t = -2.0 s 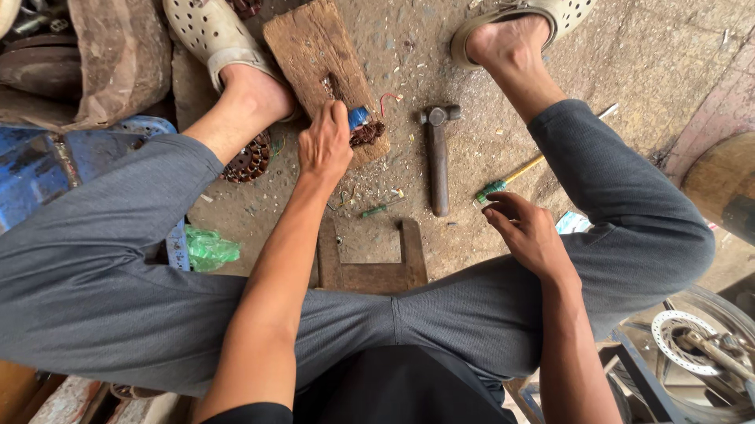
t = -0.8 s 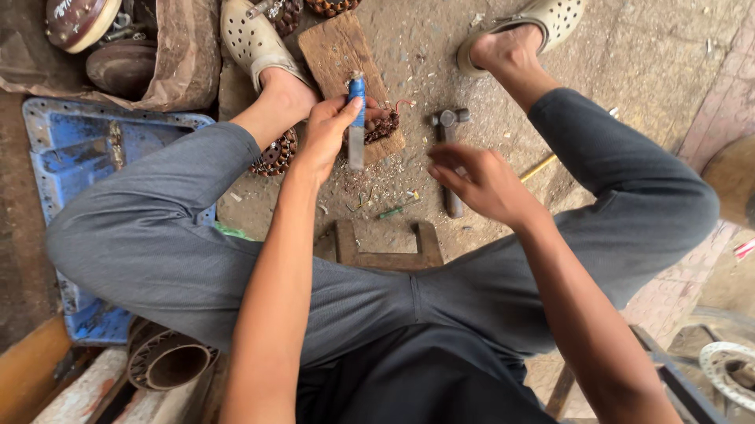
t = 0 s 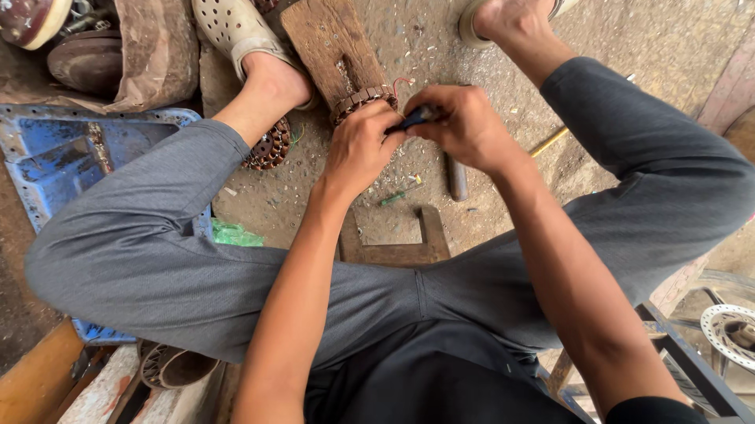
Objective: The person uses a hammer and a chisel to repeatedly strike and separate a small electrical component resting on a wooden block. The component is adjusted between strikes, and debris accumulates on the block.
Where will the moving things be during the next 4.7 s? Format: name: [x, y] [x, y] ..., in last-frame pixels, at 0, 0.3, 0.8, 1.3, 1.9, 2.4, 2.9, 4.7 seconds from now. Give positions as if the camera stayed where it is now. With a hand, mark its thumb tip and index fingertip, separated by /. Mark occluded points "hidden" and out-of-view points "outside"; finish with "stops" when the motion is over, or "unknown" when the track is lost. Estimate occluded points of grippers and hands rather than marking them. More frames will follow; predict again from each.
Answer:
blue-handled chisel: [409, 120] [422, 119] [429, 119] [381, 114] [382, 110] [377, 104] [372, 98] hidden
small copper-wound stator: [363, 104] [363, 104] [363, 104] [375, 110] [374, 113] [371, 111] [371, 116] [364, 130]
left hand: [403, 134]/[399, 122] [401, 144]/[401, 130] [354, 119]/[338, 82] [365, 118]/[363, 90] [371, 113]/[369, 89] [376, 122]/[365, 95] [344, 128]/[368, 95] [370, 102]/[369, 103]
right hand: [411, 134]/[407, 108] [429, 110]/[437, 95] [432, 119]/[431, 121] [410, 141]/[382, 121] [403, 109]/[387, 116] [375, 89]/[371, 76] [395, 85]/[389, 87] [335, 89]/[323, 60]

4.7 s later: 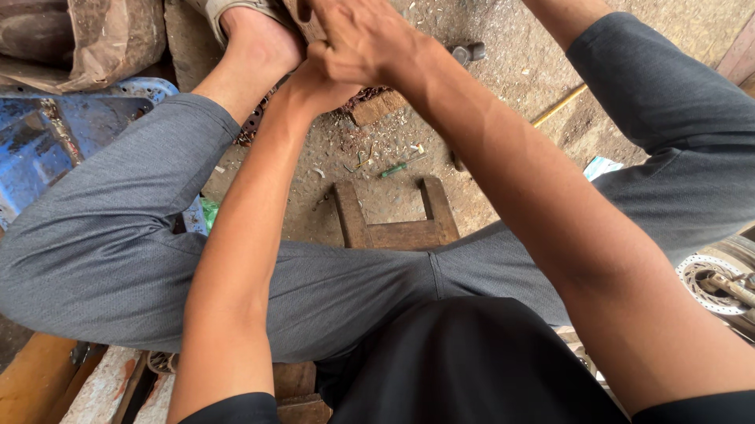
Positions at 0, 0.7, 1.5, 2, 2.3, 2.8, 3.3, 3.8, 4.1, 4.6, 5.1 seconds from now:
blue-handled chisel: hidden hidden [355, 98] [375, 82] [389, 90] [394, 90] [398, 90] [401, 107] [407, 102] stops
ball-peen hammer: [461, 106] [461, 106] [465, 77] [433, 85] [450, 90] [417, 142] [476, 138] [436, 144] [443, 148] [452, 160] [469, 156]
small copper-wound stator: [366, 97] [362, 95] [378, 79] stops
left hand: [369, 60]/[366, 61] [357, 69]/[353, 70] [366, 101]/[369, 87] [381, 91]/[378, 86] [384, 88]/[386, 76] [385, 92]/[391, 62] [381, 95]/[393, 66] [389, 101]/[396, 72] [390, 103]/[400, 70] [398, 100]/[398, 84] [390, 98]/[396, 81]

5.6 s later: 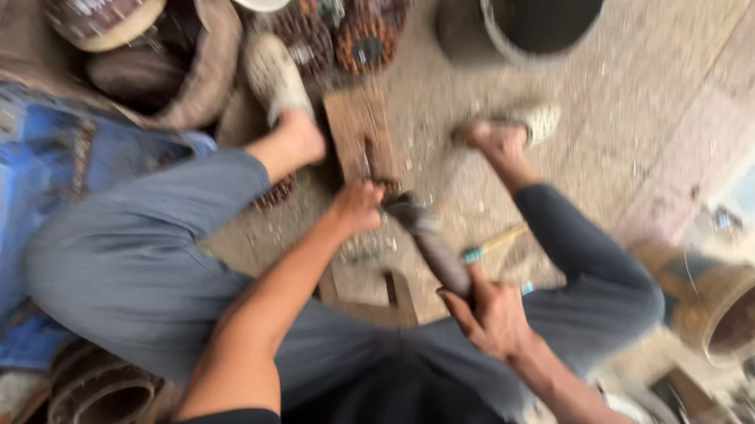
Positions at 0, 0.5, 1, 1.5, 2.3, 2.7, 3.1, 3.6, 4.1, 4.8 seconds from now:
blue-handled chisel: [384, 205] [381, 200] [379, 195] [365, 179] [339, 150] [359, 178] [363, 174] [362, 169] [369, 170] [379, 172]
ball-peen hammer: [435, 251] [421, 254] [520, 292] [548, 326] [553, 310] [550, 306] [546, 303] [540, 301] [537, 301] [533, 301]
left hand: [379, 208]/[383, 198] [381, 206]/[394, 199] [394, 201]/[391, 183] [391, 167]/[373, 166] [351, 129]/[337, 123] [347, 175]/[347, 176] [363, 178]/[350, 173] [361, 169]/[349, 171] [377, 161]/[368, 162] [388, 169]/[380, 164]
right hand: [441, 291]/[457, 277] [438, 293]/[451, 268] [511, 321]/[508, 323] [537, 347]/[528, 356] [548, 328]/[536, 337] [546, 319]/[533, 327] [541, 318]/[529, 326] [536, 316]/[523, 325] [534, 312]/[520, 322] [524, 313]/[516, 321]

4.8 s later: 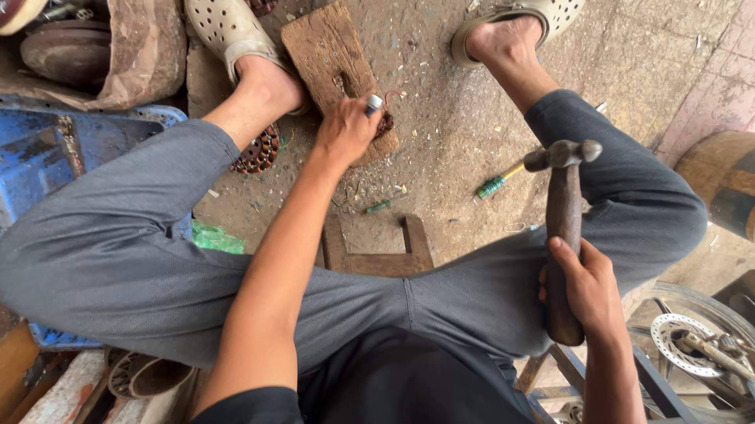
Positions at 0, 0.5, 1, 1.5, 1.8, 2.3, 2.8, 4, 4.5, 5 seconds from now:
blue-handled chisel: [372, 107] [377, 114] [382, 121] [383, 120] [383, 119] [356, 89] [317, 54] [355, 104] [365, 106] [356, 102]
ball-peen hammer: [563, 224] [426, 160] [482, 110] [457, 150] [461, 149] [575, 209] [616, 244] [594, 232] [400, 134] [412, 131]
left hand: [380, 101]/[371, 97] [380, 120]/[370, 96] [385, 127]/[377, 107] [378, 122]/[379, 107] [377, 119]/[375, 105] [368, 98]/[357, 112] [331, 60]/[339, 62] [365, 98]/[366, 103] [380, 100]/[378, 105] [384, 98]/[377, 111]
right hand: [552, 239]/[545, 248] [441, 199]/[459, 182] [454, 171]/[466, 163] [453, 200]/[467, 193] [444, 192]/[458, 181] [558, 242]/[554, 247] [607, 265]/[591, 270] [577, 255]/[577, 261] [412, 181]/[432, 156] [419, 161]/[442, 162]

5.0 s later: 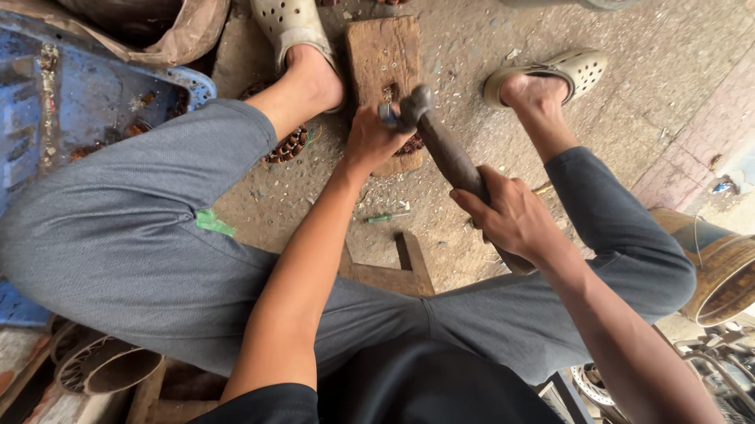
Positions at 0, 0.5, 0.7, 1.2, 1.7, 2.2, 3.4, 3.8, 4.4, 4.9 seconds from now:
blue-handled chisel: [387, 114] [387, 118] [388, 119] [396, 120] [398, 116] [401, 111] [408, 125] [406, 122] [375, 108] [351, 114]
ball-peen hammer: [453, 163] [450, 161] [450, 156] [458, 162] [445, 157] [465, 139] [452, 141] [533, 139] [578, 302] [566, 294]
left hand: [416, 119]/[403, 128] [410, 124]/[403, 127] [416, 119]/[408, 122] [412, 115]/[405, 125] [409, 106]/[409, 119] [416, 103]/[418, 118] [424, 120]/[417, 118] [422, 117]/[409, 136] [404, 92]/[404, 115] [357, 81]/[360, 116]
right hand: [458, 193]/[471, 197] [453, 200]/[467, 195] [453, 195]/[470, 199] [463, 207]/[477, 203] [449, 195]/[469, 199] [468, 187]/[488, 172] [464, 183]/[491, 169] [527, 197]/[530, 199] [564, 319]/[557, 334] [547, 314]/[540, 325]

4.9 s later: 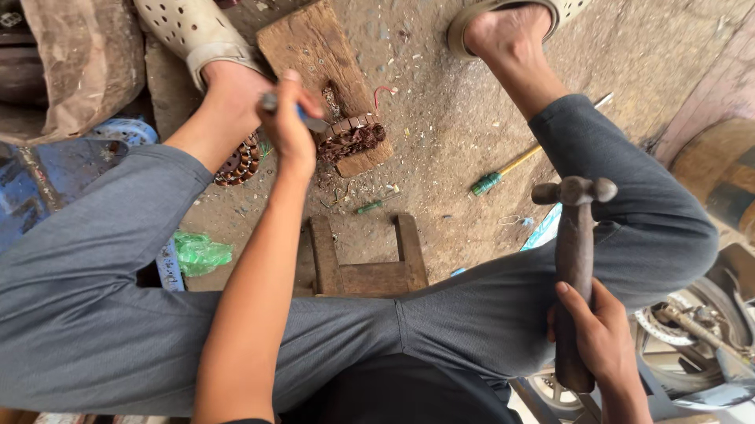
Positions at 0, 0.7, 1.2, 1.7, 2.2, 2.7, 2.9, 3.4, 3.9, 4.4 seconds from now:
blue-handled chisel: [295, 111] [378, 164] [398, 119] [346, 91] [334, 91] [431, 132] [418, 166] [363, 147] [372, 155] [373, 131]
ball-peen hammer: [573, 265] [406, 131] stops
small copper-wound stator: [352, 138] [352, 138] [348, 133] [354, 131] [340, 141] [364, 126] [364, 124] [363, 127] [358, 128] [351, 135]
left hand: [288, 73]/[307, 108] [396, 154]/[375, 128] [316, 121]/[310, 98] [348, 113]/[339, 97] [353, 111]/[350, 100] [354, 111]/[353, 93] [349, 112]/[350, 94] [345, 113]/[341, 100] [350, 114]/[346, 102] [354, 106]/[350, 96]
right hand: [561, 284]/[558, 294] [406, 191]/[399, 160] [383, 137]/[383, 124] [345, 103]/[353, 95] [325, 92]/[341, 84] [412, 137]/[412, 127] [406, 166]/[398, 154] [386, 179]/[362, 159] [385, 149]/[363, 141] [388, 128]/[361, 122]

